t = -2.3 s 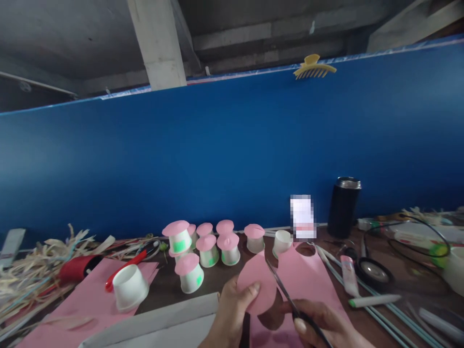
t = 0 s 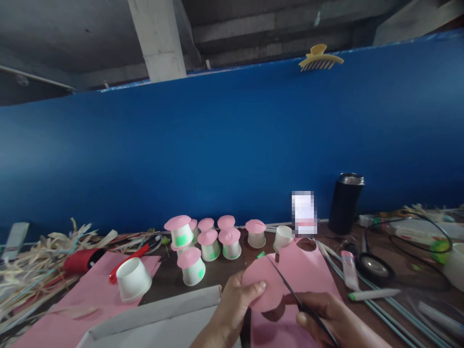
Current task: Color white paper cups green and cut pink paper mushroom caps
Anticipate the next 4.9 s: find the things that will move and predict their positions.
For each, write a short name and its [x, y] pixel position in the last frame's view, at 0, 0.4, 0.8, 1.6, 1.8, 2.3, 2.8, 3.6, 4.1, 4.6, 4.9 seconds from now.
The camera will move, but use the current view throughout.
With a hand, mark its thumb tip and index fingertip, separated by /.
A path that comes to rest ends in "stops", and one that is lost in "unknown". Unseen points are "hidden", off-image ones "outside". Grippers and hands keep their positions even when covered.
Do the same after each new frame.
pink paper circle: [264, 283] [263, 282] [262, 281] [260, 279] [259, 279] [259, 277] [258, 276] [254, 273] [250, 269] [249, 266] [247, 268]
left hand: [266, 282]/[270, 276] [265, 280]/[270, 278] [265, 279]/[269, 276] [262, 277]/[267, 272] [261, 274]/[265, 270] [261, 275]/[265, 269] [259, 273]/[263, 268] [255, 268]/[258, 264] [249, 264]/[252, 267] [246, 262]/[249, 264] [251, 267]/[256, 272]
right hand: [291, 309]/[280, 309] [292, 309]/[281, 310] [293, 310]/[280, 309] [294, 309]/[280, 302] [294, 309]/[281, 303] [296, 307]/[281, 303] [294, 308]/[281, 304] [295, 309]/[281, 306] [294, 312]/[280, 310] [288, 308]/[278, 308] [284, 316]/[276, 317]

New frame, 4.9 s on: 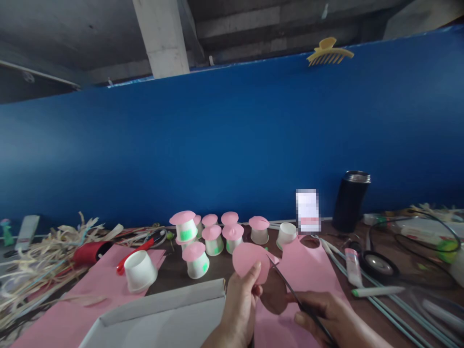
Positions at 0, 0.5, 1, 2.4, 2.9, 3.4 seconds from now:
pink paper circle: [251, 263] [256, 269] [261, 273] [259, 276] stops
black-handled scissors: [297, 300] [298, 301] [298, 300] hidden [288, 308] [288, 308]
left hand: [256, 261]/[260, 267] [266, 268]/[267, 276] [272, 273]/[273, 275] [264, 273]/[270, 278] [265, 273]/[271, 281] [266, 273]/[270, 276]

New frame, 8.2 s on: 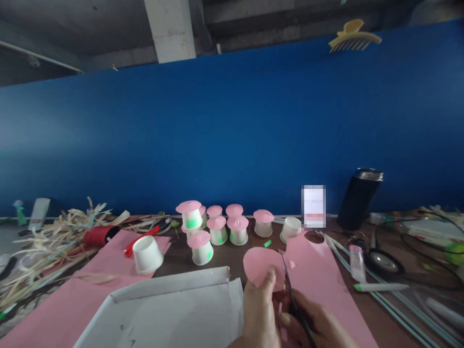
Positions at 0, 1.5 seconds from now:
right hand: [277, 308]/[280, 315] [285, 313]/[279, 306]

